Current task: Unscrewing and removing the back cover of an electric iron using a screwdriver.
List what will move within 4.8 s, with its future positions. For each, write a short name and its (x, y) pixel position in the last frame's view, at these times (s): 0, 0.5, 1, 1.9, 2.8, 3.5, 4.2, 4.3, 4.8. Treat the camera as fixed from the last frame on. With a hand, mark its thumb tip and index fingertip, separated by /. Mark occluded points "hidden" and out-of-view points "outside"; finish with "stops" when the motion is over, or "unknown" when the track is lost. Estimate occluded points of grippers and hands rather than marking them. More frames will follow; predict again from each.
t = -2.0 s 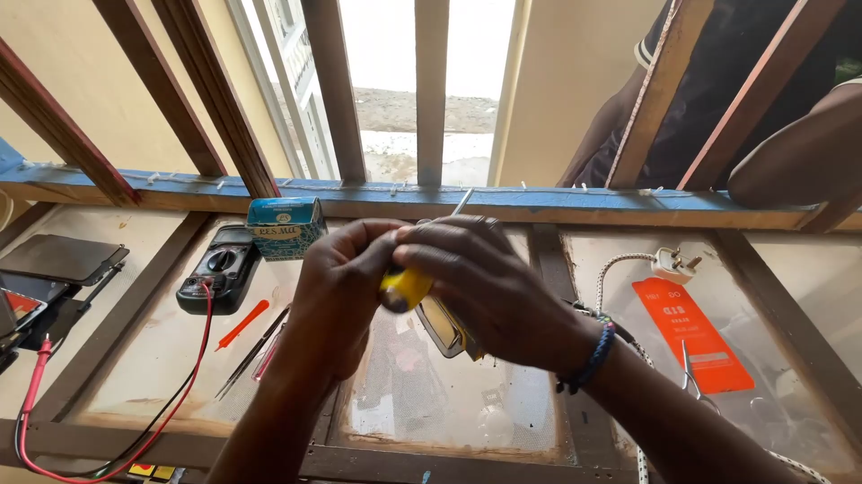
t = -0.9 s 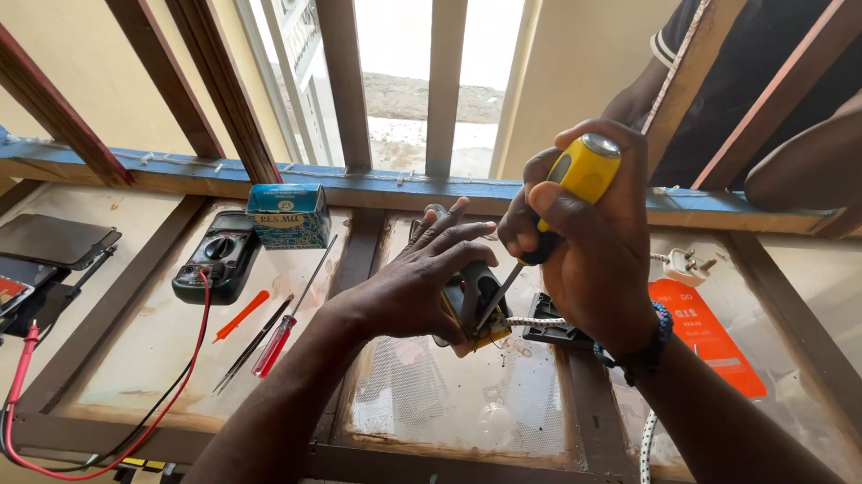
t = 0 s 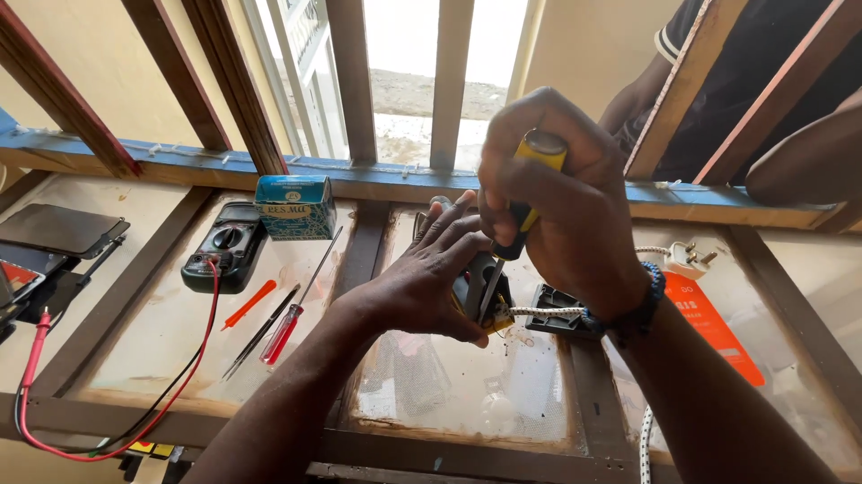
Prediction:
yellow and black screwdriver: (520, 215) (502, 214) (509, 225) (524, 212) (526, 225) (542, 221) (644, 164) (672, 153) (639, 213)
electric iron: (471, 282) (470, 281) (468, 282) (464, 276) (465, 269) (469, 273) (470, 275) (470, 275) (465, 254)
left hand: (485, 346)/(503, 247) (482, 346)/(499, 237) (483, 323)/(509, 283) (521, 294)/(485, 285) (522, 307)/(489, 288) (506, 283)/(498, 280) (498, 292)/(501, 287) (486, 270)/(493, 263) (510, 324)/(517, 304)
right hand: (488, 176)/(497, 166) (467, 180)/(485, 164) (482, 160)/(523, 183) (489, 177)/(552, 153) (472, 225)/(525, 169) (519, 206)/(535, 181) (677, 95)/(686, 87) (726, 70)/(741, 69) (636, 167)/(644, 160)

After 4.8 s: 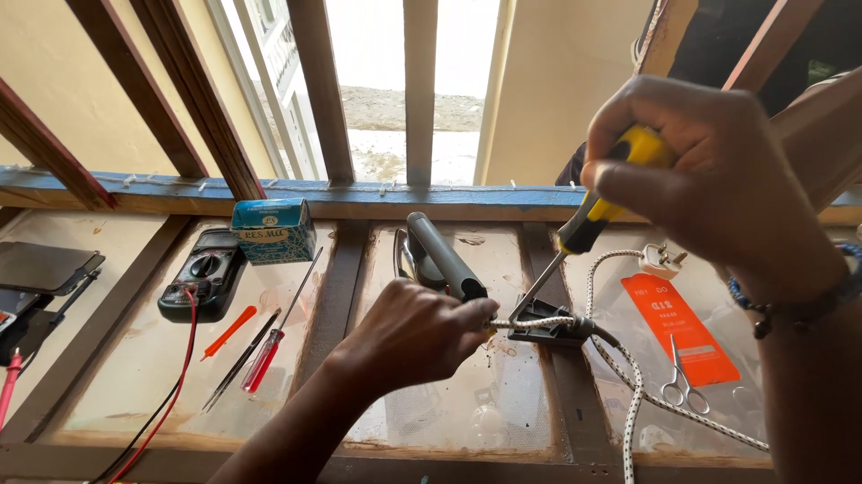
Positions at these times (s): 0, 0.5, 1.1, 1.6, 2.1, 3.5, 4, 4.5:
yellow and black screwdriver: (593, 218) (561, 235) (530, 238) (522, 236) (536, 240) (558, 224) (579, 240) (566, 252)
black plastic iron back cover: (545, 323) (543, 370) (533, 412) stops
left hand: (487, 332)/(493, 312) (473, 339)/(477, 344) (475, 336)/(473, 346) (481, 331)/(467, 339) (480, 331)/(479, 338) (477, 322)/(475, 324) (493, 322)/(473, 333) (490, 323)/(472, 331)
right hand: (586, 175)/(592, 168) (555, 200)/(564, 195) (521, 231)/(514, 224) (525, 211)/(511, 235) (540, 216)/(526, 244) (565, 228)/(551, 202) (554, 216)/(578, 168) (564, 230)/(559, 232)

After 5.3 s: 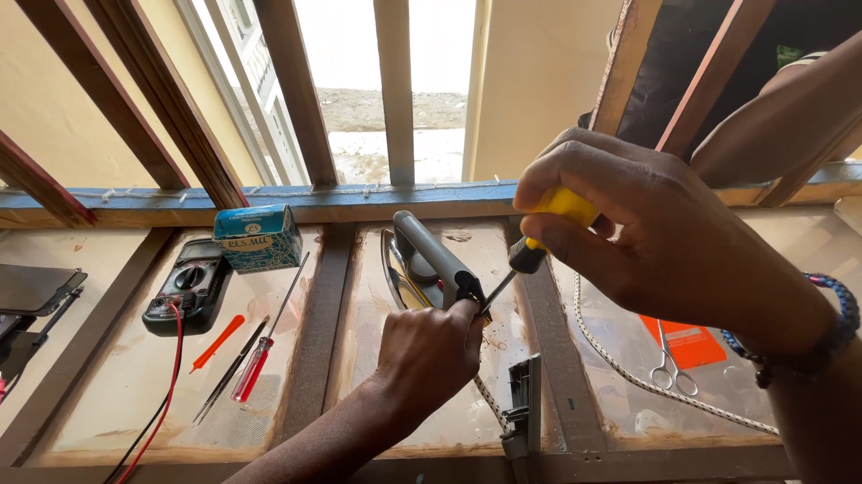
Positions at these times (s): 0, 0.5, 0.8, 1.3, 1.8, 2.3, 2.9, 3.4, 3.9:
yellow and black screwdriver: hidden (524, 243) (569, 216) (582, 192) (569, 204) (520, 227) (490, 248) (483, 248) (514, 237)
left hand: (481, 317)/(472, 318) (481, 312)/(468, 322) (473, 309)/(466, 334) (483, 315)/(471, 317) (480, 314)/(469, 320) (477, 311)/(467, 325) (348, 242)/(358, 262) (307, 287)/(306, 302) (299, 293)/(310, 288)
right hand: (532, 223)/(533, 214) (544, 221)/(547, 225) (613, 156)/(604, 152) (608, 145)/(598, 145) (600, 172)/(592, 171) (554, 219)/(550, 217) (541, 267)/(528, 261) (545, 272)/(531, 266) (538, 277)/(527, 267)

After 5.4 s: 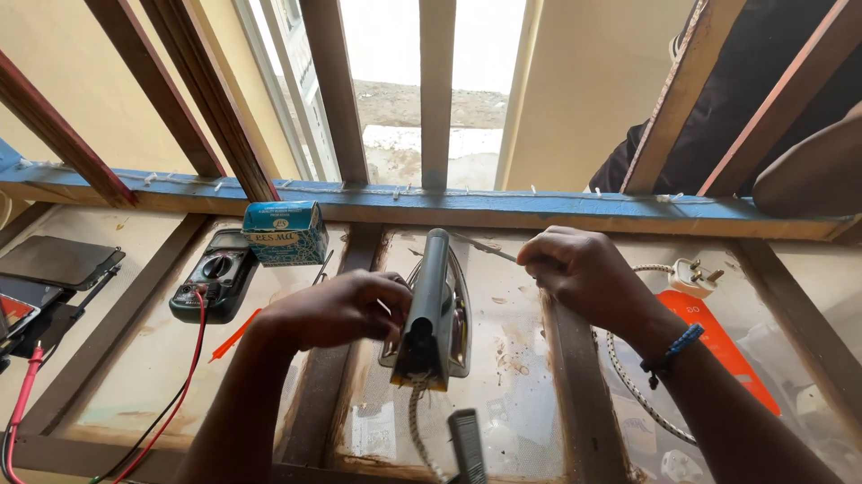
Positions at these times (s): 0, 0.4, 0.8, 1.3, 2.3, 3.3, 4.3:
yellow and black screwdriver: (531, 266) (559, 295) (559, 295) (559, 295) (539, 277) (577, 154) (588, 151)
electric iron: (428, 312) (426, 314) (461, 315) (455, 317) (452, 315) (470, 316) (473, 320)
left hand: (396, 337)/(415, 329) (453, 319)/(431, 287) (459, 309)/(446, 284) (431, 286)/(425, 268) (326, 262)/(354, 247) (487, 274)/(473, 226) (505, 247)/(523, 256)
right hand: (530, 268)/(520, 266) (582, 230)/(568, 223) (490, 289)/(475, 280) (473, 307)/(465, 301) (573, 287)/(565, 282) (531, 153)/(536, 127) (507, 118)/(524, 143)

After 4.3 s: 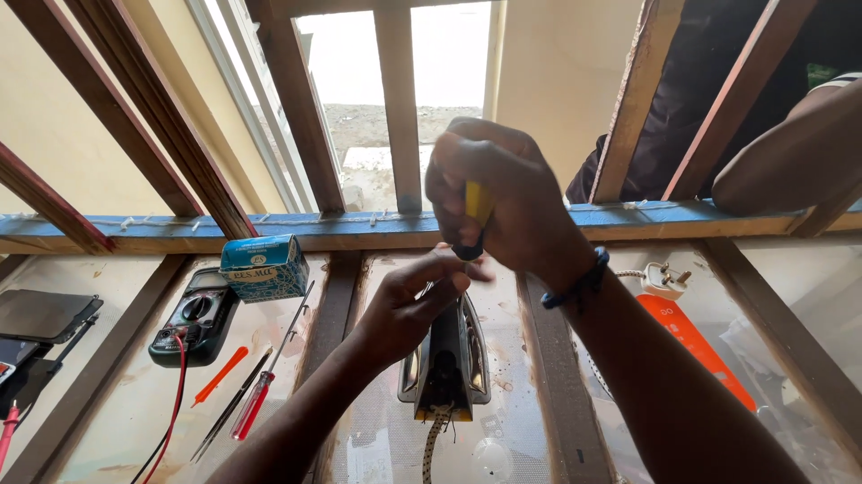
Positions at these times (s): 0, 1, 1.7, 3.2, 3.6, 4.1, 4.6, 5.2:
yellow and black screwdriver: (473, 222) (445, 252) (440, 240) (436, 230) (433, 243) (456, 222) (497, 216) (527, 228)
left hand: (465, 277)/(484, 283) (468, 273)/(470, 232) (442, 253)/(463, 236) (465, 267)/(470, 238) (473, 268)/(466, 247) (473, 248)/(453, 239) (469, 254)/(470, 231) (486, 282)/(457, 242)
right hand: (443, 164)/(462, 185) (442, 203)/(413, 194) (439, 191)/(440, 210) (438, 169)/(428, 170) (418, 167)/(459, 187) (411, 185)/(466, 163) (423, 196)/(468, 188) (453, 217)/(445, 223)

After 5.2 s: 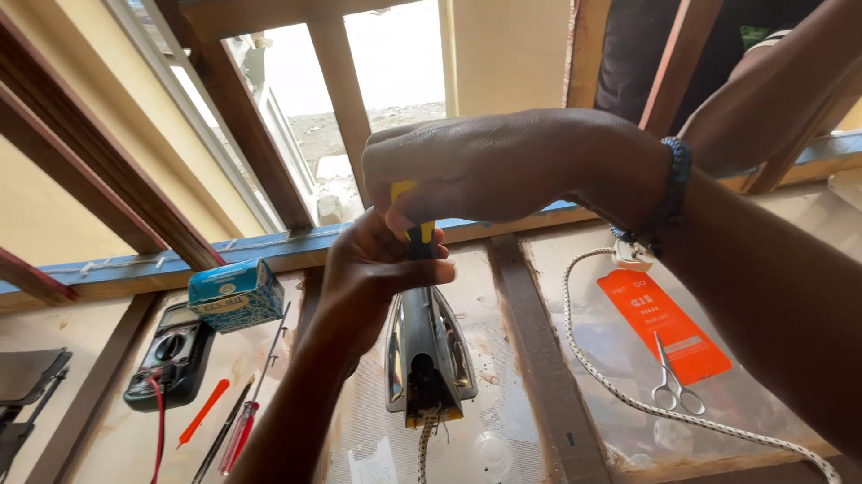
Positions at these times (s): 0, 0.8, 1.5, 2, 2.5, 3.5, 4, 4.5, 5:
yellow and black screwdriver: (419, 231) (437, 233) (446, 233) (432, 254) (427, 241) (424, 239) (420, 234) (428, 242) (417, 235)
left hand: (452, 277)/(418, 241) (458, 263)/(428, 244) (444, 251)/(457, 225) (445, 246)/(435, 231) (456, 245)/(424, 248) (430, 257)/(441, 241) (442, 243)/(408, 256) (460, 249)/(441, 230) (446, 266)/(426, 236)
right hand: (404, 218)/(398, 225) (427, 192)/(388, 226) (437, 202)/(416, 227) (399, 198)/(395, 199) (393, 200)/(428, 177) (391, 207)/(384, 223) (373, 212)/(388, 220) (384, 212)/(426, 177) (414, 208)/(383, 246)

